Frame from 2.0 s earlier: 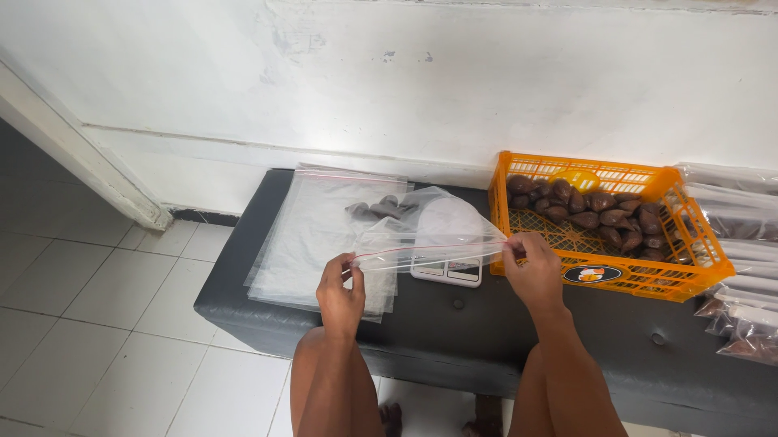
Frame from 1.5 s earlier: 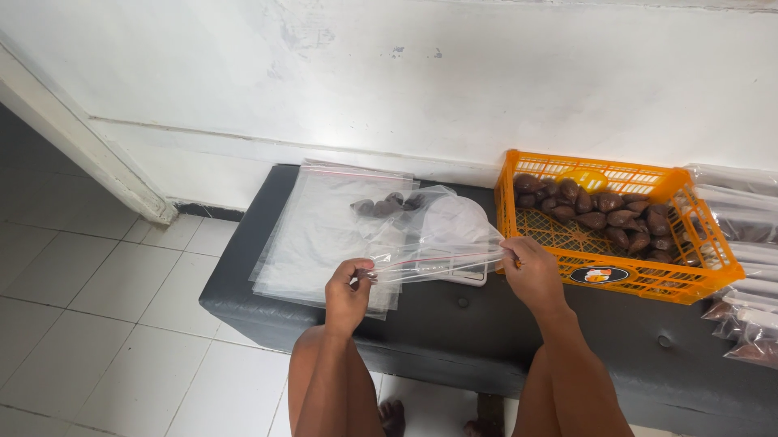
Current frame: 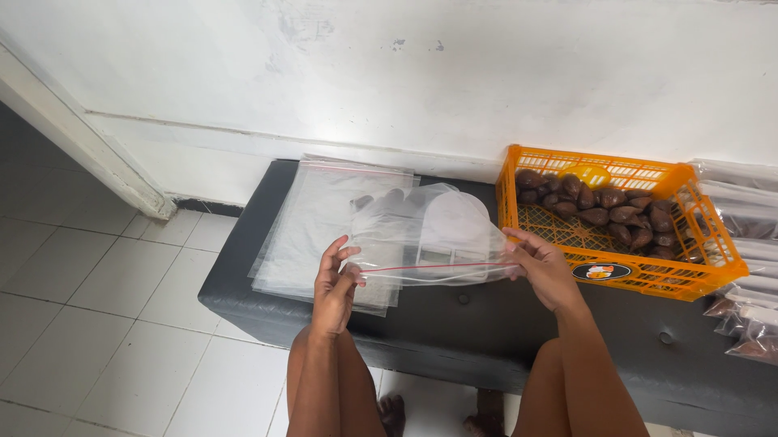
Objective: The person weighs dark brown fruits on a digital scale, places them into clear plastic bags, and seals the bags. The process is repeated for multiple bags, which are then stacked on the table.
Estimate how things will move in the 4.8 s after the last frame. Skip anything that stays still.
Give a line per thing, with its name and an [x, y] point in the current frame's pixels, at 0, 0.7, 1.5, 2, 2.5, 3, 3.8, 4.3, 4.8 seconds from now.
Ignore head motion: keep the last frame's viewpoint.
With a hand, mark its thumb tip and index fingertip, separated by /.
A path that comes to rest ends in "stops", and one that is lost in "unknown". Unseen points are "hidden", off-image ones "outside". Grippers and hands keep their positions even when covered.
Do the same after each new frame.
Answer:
clear zip bag with dark brown fruits: [419, 237] [409, 178] [367, 171] [362, 229] stops
left hand: [355, 271]/[343, 238] [322, 128]/[326, 107] [295, 181]/[302, 172] [324, 235]/[315, 222] [365, 209]/[352, 196] [366, 213]/[353, 198] [361, 199]/[324, 198] [364, 204]/[324, 199] [365, 210]/[324, 201]
right hand: [508, 248]/[505, 229] [521, 124]/[525, 108] [441, 173]/[445, 161] [405, 224]/[413, 209] [366, 211]/[372, 192] [365, 211]/[373, 196] [365, 195]/[394, 176] stops

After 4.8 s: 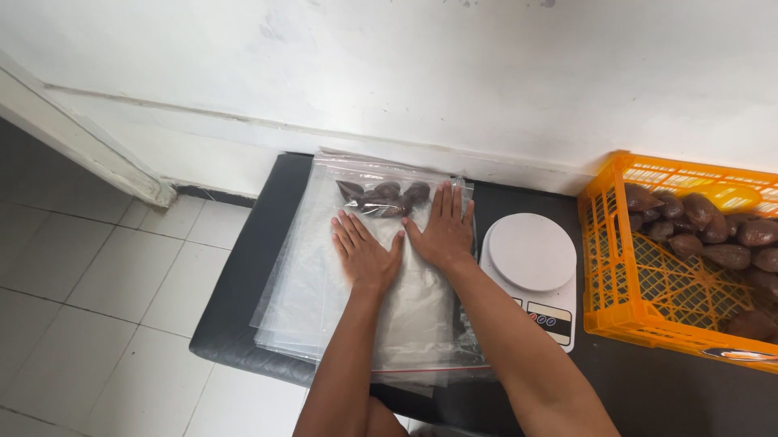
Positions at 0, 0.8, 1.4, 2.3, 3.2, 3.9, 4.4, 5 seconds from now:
clear zip bag with dark brown fruits: [399, 265] [397, 284] [402, 282] [402, 274] [397, 278] [407, 281] [404, 280] [402, 275]
left hand: [404, 234]/[350, 217] [382, 374]/[351, 317] [446, 292]/[465, 256] [472, 245]/[479, 226] [376, 381]/[379, 358] [336, 358]/[340, 352] [369, 366]/[376, 358] [367, 367]/[377, 357]
right hand: [402, 219]/[439, 191] [440, 426]/[432, 361] [489, 359]/[511, 383] [491, 367]/[507, 371] [495, 371]/[490, 367] [504, 360]/[501, 359] [489, 357]/[488, 358] [466, 363]/[462, 355]

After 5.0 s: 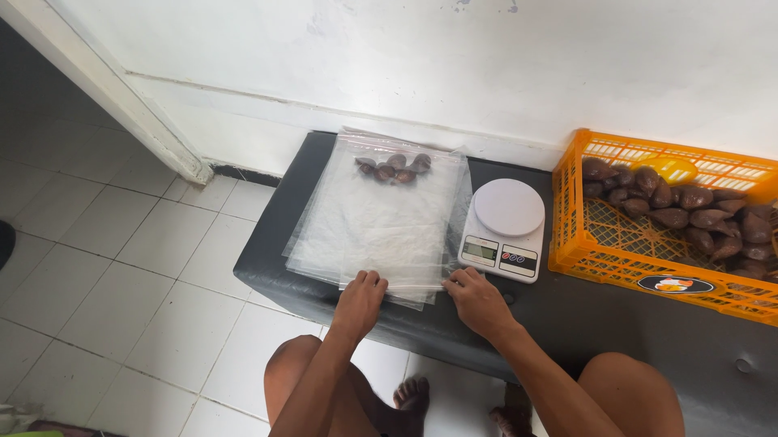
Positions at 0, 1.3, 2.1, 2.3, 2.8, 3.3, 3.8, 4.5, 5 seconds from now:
left hand: [372, 298]/[380, 291] [358, 286]/[351, 287] [367, 296]/[370, 292] [366, 292]/[370, 289] [364, 295]/[365, 293] [364, 307]/[364, 293] [358, 292]/[356, 290] [354, 300]/[355, 293] [352, 291]/[355, 289]
right hand: [451, 290]/[449, 287] [464, 277]/[463, 274] [462, 288]/[461, 282] [462, 288]/[460, 283] [465, 285]/[461, 286] [464, 294]/[461, 294] [480, 284]/[467, 282] [480, 286]/[469, 286] [477, 283]/[473, 285]

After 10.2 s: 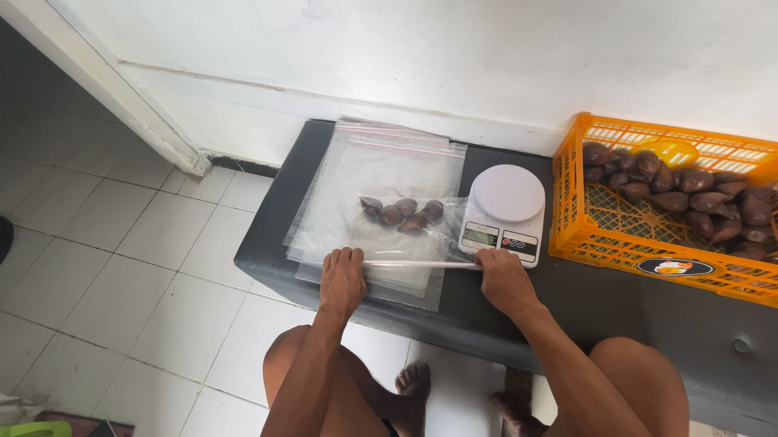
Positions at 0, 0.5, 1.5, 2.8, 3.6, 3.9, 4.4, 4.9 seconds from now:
left hand: [354, 270]/[359, 265] [353, 261]/[360, 255] [357, 259]/[361, 255] [359, 257]/[362, 255] [355, 254]/[361, 250] [356, 254]/[362, 250] [363, 252]/[364, 255] [366, 248]/[366, 260]
right hand: [486, 263]/[479, 263] [484, 266]/[478, 262] [482, 268]/[479, 262] [487, 268]/[482, 263] [498, 265]/[485, 261] [478, 264]/[476, 251] [447, 249]/[439, 246] [441, 240]/[441, 236]

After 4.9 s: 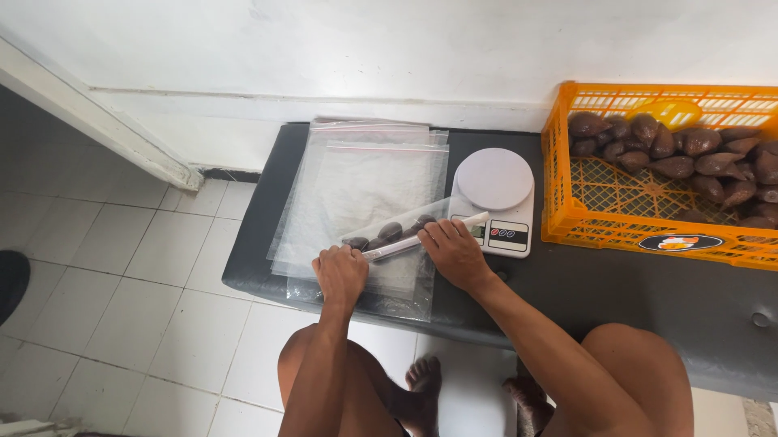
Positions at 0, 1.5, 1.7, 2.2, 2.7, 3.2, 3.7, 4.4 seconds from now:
clear zip bag with dark brown fruits: [401, 235] [423, 226] [425, 227] [433, 221] [623, 215] outside outside outside
left hand: [351, 253]/[354, 264] [408, 245]/[408, 243] [407, 246]/[409, 243] [401, 224]/[386, 205] [406, 240]/[378, 226] [698, 188]/[702, 155] outside outside
right hand: [425, 238]/[424, 234] [452, 239]/[437, 227] [435, 251]/[419, 234] [452, 216]/[441, 208] [670, 209]/[650, 207] outside outside outside

